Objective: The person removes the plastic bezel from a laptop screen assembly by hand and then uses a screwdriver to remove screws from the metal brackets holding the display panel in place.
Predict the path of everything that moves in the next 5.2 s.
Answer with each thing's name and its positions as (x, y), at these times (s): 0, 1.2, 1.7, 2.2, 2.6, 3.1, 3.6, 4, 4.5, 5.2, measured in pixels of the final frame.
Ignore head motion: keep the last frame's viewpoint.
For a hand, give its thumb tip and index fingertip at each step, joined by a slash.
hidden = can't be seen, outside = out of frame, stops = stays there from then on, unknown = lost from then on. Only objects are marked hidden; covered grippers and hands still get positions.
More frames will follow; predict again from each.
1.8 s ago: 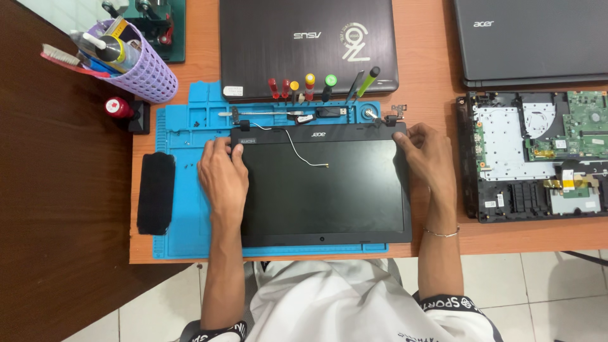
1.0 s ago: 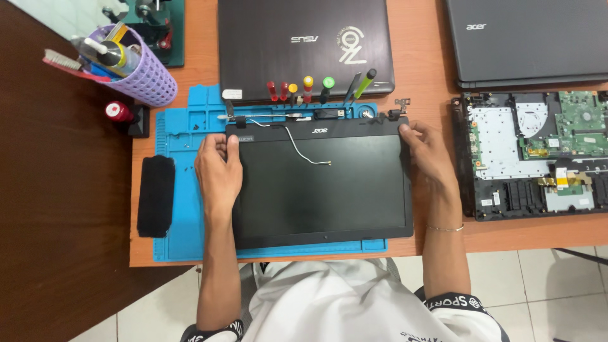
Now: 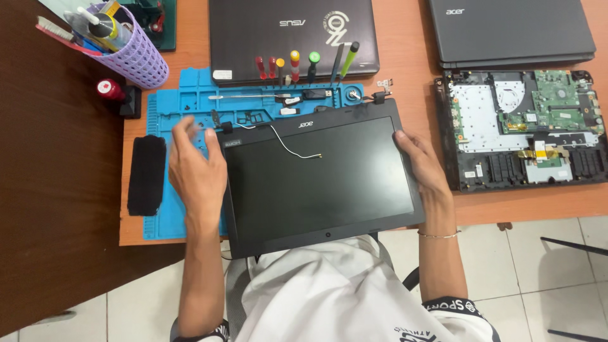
black Acer laptop screen assembly: (317, 178) (309, 186) (323, 163) (309, 155) (307, 156) (307, 173) (300, 164) (302, 165) (311, 163) (311, 163)
left hand: (209, 132)/(192, 121) (268, 132)/(260, 147) (254, 147)/(256, 163) (243, 158)/(253, 170) (237, 167)/(224, 151) (254, 102)/(256, 116) (211, 119)/(215, 131) (211, 143)/(220, 150) (225, 150)/(227, 154) (230, 155)/(223, 161)
right hand: (397, 133)/(383, 136) (436, 144)/(395, 148) (382, 147)/(372, 134) (371, 146)/(362, 127) (367, 144)/(355, 124) (361, 152)/(346, 138) (399, 135)/(377, 140) (403, 141)/(388, 134) (396, 125)/(388, 120) (383, 117)/(389, 104)

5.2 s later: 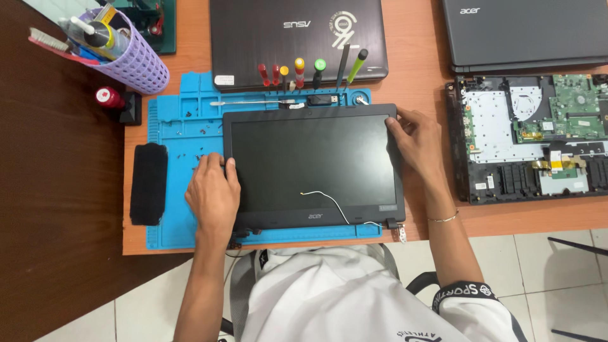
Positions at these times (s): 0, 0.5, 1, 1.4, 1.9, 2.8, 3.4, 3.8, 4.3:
left hand: (230, 160)/(223, 165) (244, 162)/(235, 151) (299, 195)/(303, 187) (310, 216)/(309, 204) (309, 221)/(305, 198) (308, 217)/(303, 202) (288, 226)/(281, 207) (288, 223)/(281, 207) (275, 231)/(265, 209)
right hand: (389, 120)/(395, 106) (388, 126)/(397, 108) (340, 202)/(338, 181) (337, 224)/(334, 199) (340, 218)/(342, 195) (339, 221)/(339, 200) (321, 228)/(326, 202) (303, 233)/(302, 207) (296, 233)/(299, 207)

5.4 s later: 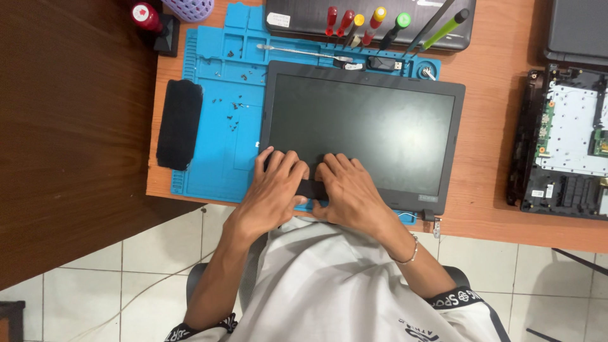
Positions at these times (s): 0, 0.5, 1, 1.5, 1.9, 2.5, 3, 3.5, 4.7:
left hand: (305, 201)/(303, 179) (297, 204)/(298, 175) (269, 168)/(259, 154) (277, 145)/(262, 150) (281, 120)/(266, 123) (287, 94)/(268, 96) (288, 83)/(270, 86) (295, 83)/(273, 77) (303, 79)/(305, 67)
right hand: (316, 205)/(323, 182) (312, 207)/(316, 182) (303, 208)/(301, 180) (303, 172)/(305, 150) (314, 104)/(311, 75) (302, 87)/(307, 70) (300, 83)/(307, 67) (302, 83)/(309, 64) (340, 90)/(350, 75)

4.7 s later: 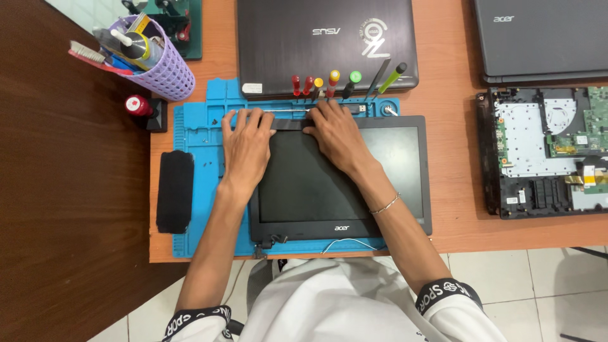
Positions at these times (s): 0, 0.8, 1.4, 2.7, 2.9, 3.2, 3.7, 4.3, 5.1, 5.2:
left hand: (271, 129)/(271, 118) (298, 125)/(294, 114) (311, 126)/(304, 111) (309, 123)/(306, 113) (301, 122)/(304, 113) (304, 123)/(305, 114) (317, 121)/(311, 111) (319, 125)/(312, 115) (319, 123)/(319, 115) (321, 122)/(320, 116)
right hand: (306, 132)/(312, 117) (324, 128)/(331, 117) (329, 127)/(330, 115) (347, 129)/(345, 111) (348, 128)/(347, 110) (348, 127)/(346, 109) (347, 126)/(344, 109) (346, 128)/(346, 111) (349, 128)/(347, 112) (356, 129)/(354, 113)

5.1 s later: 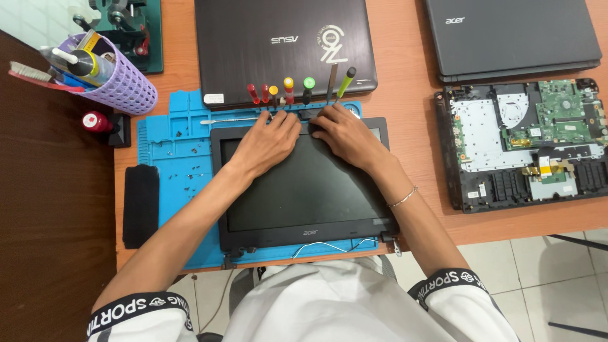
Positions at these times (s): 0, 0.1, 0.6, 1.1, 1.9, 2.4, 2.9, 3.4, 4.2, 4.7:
left hand: (288, 134)/(287, 126) (290, 133)/(288, 127) (319, 134)/(313, 125) (323, 133)/(316, 125) (347, 133)/(338, 122) (365, 132)/(359, 120) (367, 132)/(364, 120) (367, 129)/(368, 121) (374, 132)/(372, 117) (372, 125)/(376, 118)
right hand: (317, 136)/(313, 121) (323, 137)/(320, 121) (340, 136)/(341, 122) (366, 133)/(368, 120) (383, 131)/(387, 119) (382, 130)/(387, 120) (392, 126)/(391, 116) stops

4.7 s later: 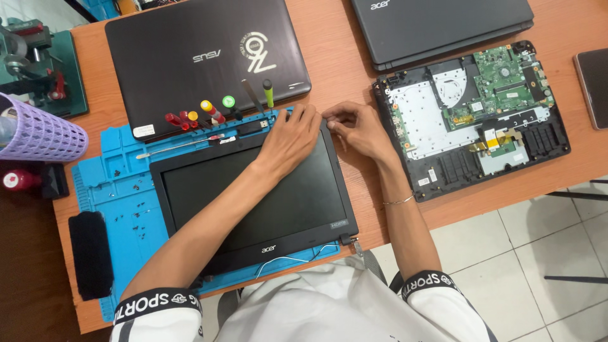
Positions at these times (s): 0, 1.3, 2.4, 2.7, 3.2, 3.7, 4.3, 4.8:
left hand: (307, 128)/(308, 120) (314, 128)/(309, 116) (317, 129)/(310, 113) (317, 139)/(320, 114) (319, 144)/(324, 132) stops
right hand: (330, 125)/(326, 116) (335, 142)/(334, 145) (332, 152)/(334, 156) (334, 153)/(335, 156) (324, 173)/(335, 159) (325, 170)/(335, 160) (325, 174)/(338, 173) (327, 181)/(339, 180)

